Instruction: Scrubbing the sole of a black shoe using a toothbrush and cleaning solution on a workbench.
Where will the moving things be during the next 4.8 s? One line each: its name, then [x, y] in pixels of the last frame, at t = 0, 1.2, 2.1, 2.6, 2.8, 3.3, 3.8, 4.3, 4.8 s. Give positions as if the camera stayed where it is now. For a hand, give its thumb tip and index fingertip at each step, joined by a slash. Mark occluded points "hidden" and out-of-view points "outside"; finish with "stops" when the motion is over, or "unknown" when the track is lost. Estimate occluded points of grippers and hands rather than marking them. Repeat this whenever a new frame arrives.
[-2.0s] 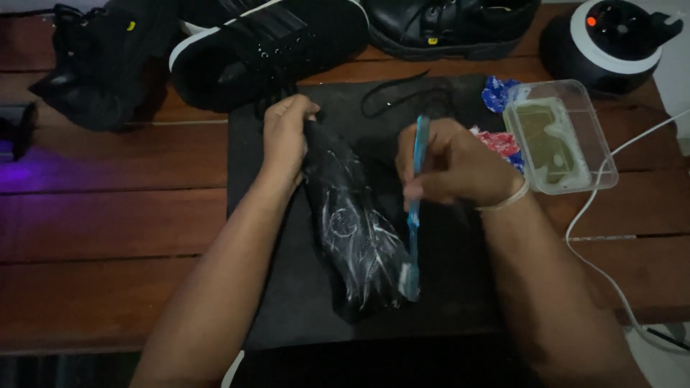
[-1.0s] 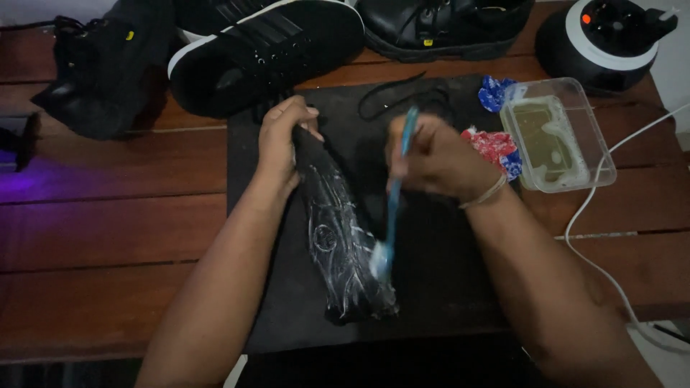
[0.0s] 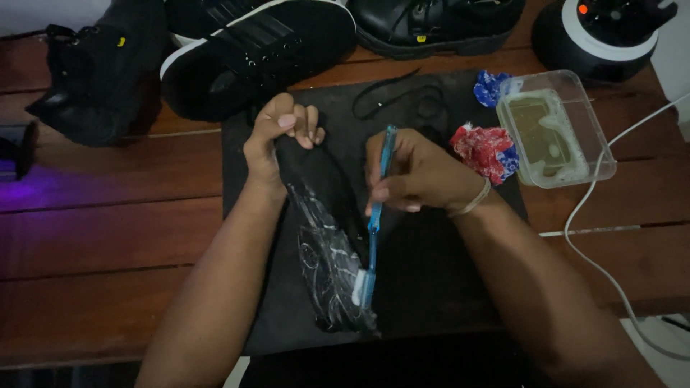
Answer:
blue toothbrush: [376, 219] [374, 181] [388, 131] [418, 101] [435, 61] [391, 126] [372, 150] [404, 120] [392, 137]
soapy unlaced black shoe: [327, 235] [324, 238] [334, 235] [352, 230] [357, 221] [363, 213] [365, 205] [382, 184] [360, 192]
left hand: [294, 118]/[283, 133] [294, 119]/[287, 134] [315, 112]/[297, 132] [313, 118]/[301, 137] [307, 107]/[300, 128] [319, 131]/[322, 129] [282, 126]/[320, 119] [296, 111]/[351, 74] [292, 81]/[368, 94]
right hand: [363, 200]/[372, 188] [372, 153]/[385, 150] [400, 117]/[407, 117] [437, 80]/[444, 81] [454, 64]/[469, 63] [416, 131]/[410, 106] [385, 158]/[381, 149] [415, 128]/[408, 130] [409, 138]/[402, 137]

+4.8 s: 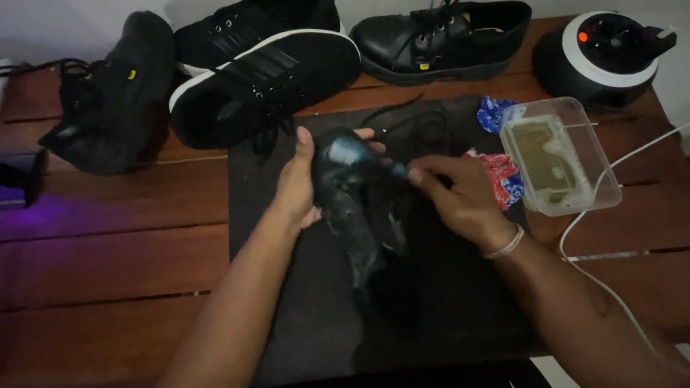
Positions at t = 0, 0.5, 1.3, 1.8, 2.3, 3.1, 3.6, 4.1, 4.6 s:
blue toothbrush: [397, 169] [394, 179] [393, 188] [388, 213] [376, 198] [380, 229] [387, 201] [373, 212] [363, 234]
soapy unlaced black shoe: [367, 226] [348, 234] [332, 238] [329, 248] [332, 239] [314, 245] [313, 244] [320, 245] [328, 247]
left hand: [300, 122]/[373, 130] [316, 130]/[342, 152] [305, 123]/[327, 140] [297, 133]/[324, 134] [317, 135]/[322, 141] [292, 131]/[315, 130] [305, 136]/[312, 147] [310, 137]/[313, 150] [314, 139]/[321, 151]
right hand: [414, 171]/[407, 169] [411, 176]/[401, 170] [404, 185]/[396, 181] [400, 210]/[390, 208] [390, 202]/[385, 193] [389, 227]/[379, 221] [399, 198]/[391, 195] [389, 210]/[385, 205] [384, 225]/[380, 234]

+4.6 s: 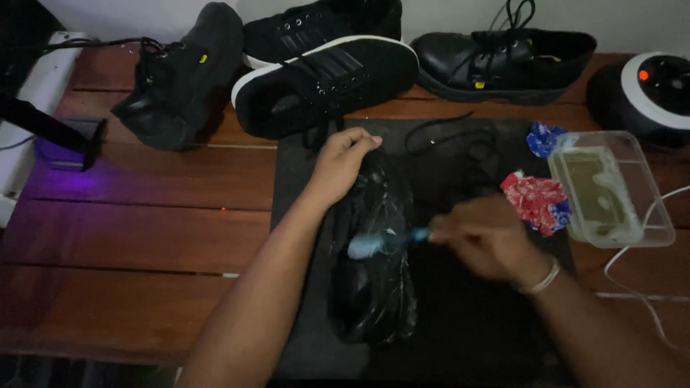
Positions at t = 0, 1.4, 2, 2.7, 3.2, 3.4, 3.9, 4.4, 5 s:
blue toothbrush: [415, 236] [417, 248] [441, 206] [437, 238] [438, 240] [420, 286] [440, 239] [440, 224] [435, 231]
right hand: [439, 230]/[432, 239] [433, 248]/[430, 246] [458, 209]/[450, 204] [450, 234]/[451, 230] [452, 237]/[451, 234] [430, 277]/[433, 275] [454, 237]/[458, 235] [460, 222]/[460, 226] [448, 229]/[449, 228]

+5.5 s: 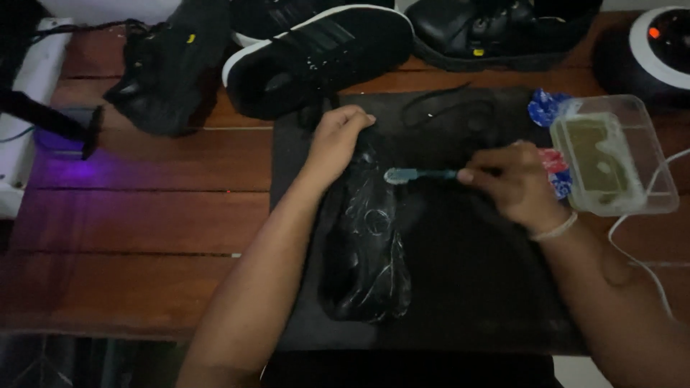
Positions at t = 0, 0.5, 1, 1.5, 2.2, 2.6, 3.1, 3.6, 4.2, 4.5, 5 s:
blue toothbrush: [447, 175] [425, 216] [443, 187] [448, 182] [448, 196] [433, 218] [435, 213] [432, 209] [443, 220] [420, 260] [436, 244]
left hand: [368, 116]/[373, 132] [370, 114]/[355, 137] [373, 115]/[361, 138] [373, 116]/[371, 136] [374, 116]/[368, 138] [373, 116]/[369, 137] [375, 116]/[366, 138] [375, 116]/[368, 138] [372, 116]/[376, 135] stops
right hand: [460, 172]/[465, 183] [436, 213]/[441, 219] [457, 181]/[458, 194] [464, 177]/[461, 188] [460, 189]/[462, 201] [445, 215]/[452, 224] [448, 208]/[455, 216] [444, 207]/[449, 216] [456, 220]/[459, 215] [428, 254]/[432, 249] [445, 237]/[446, 233]

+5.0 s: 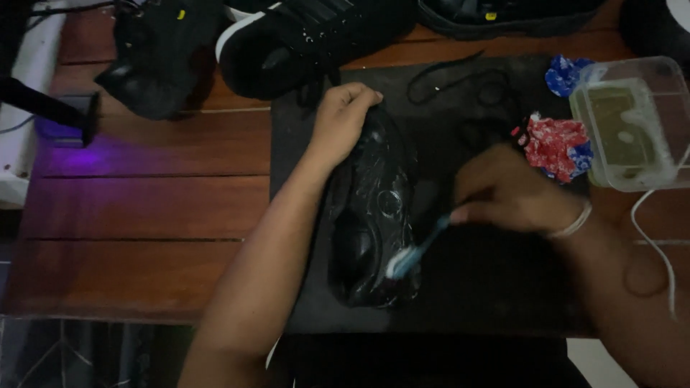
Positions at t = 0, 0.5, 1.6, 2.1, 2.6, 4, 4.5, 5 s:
blue toothbrush: [441, 224] [448, 211] [434, 226] [443, 177] [684, 4] [679, 107] outside [688, 75]
right hand: [451, 216]/[452, 213] [459, 204]/[459, 199] [446, 222]/[442, 220] [458, 176]/[460, 174] outside outside outside outside

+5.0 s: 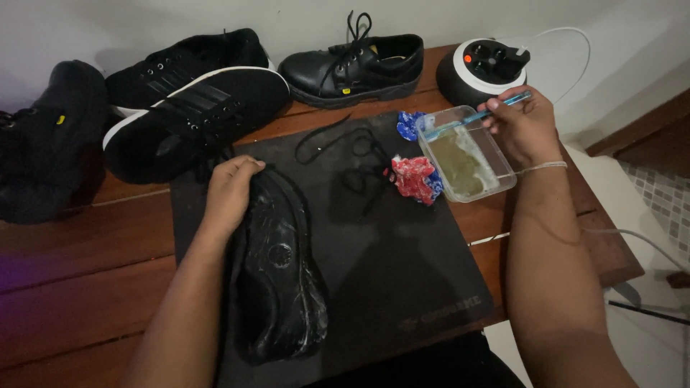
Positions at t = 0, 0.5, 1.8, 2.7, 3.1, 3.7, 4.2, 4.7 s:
blue toothbrush: [478, 116] [483, 131] [479, 118] [481, 112] [484, 127] [498, 115] [482, 119] [499, 127]
right hand: [485, 100]/[497, 96] [485, 110]/[490, 108] [495, 99]/[492, 96] [502, 95]/[507, 97] [495, 104]/[501, 106] [518, 91]/[519, 90] [493, 96]/[495, 94] [511, 103]/[517, 103]

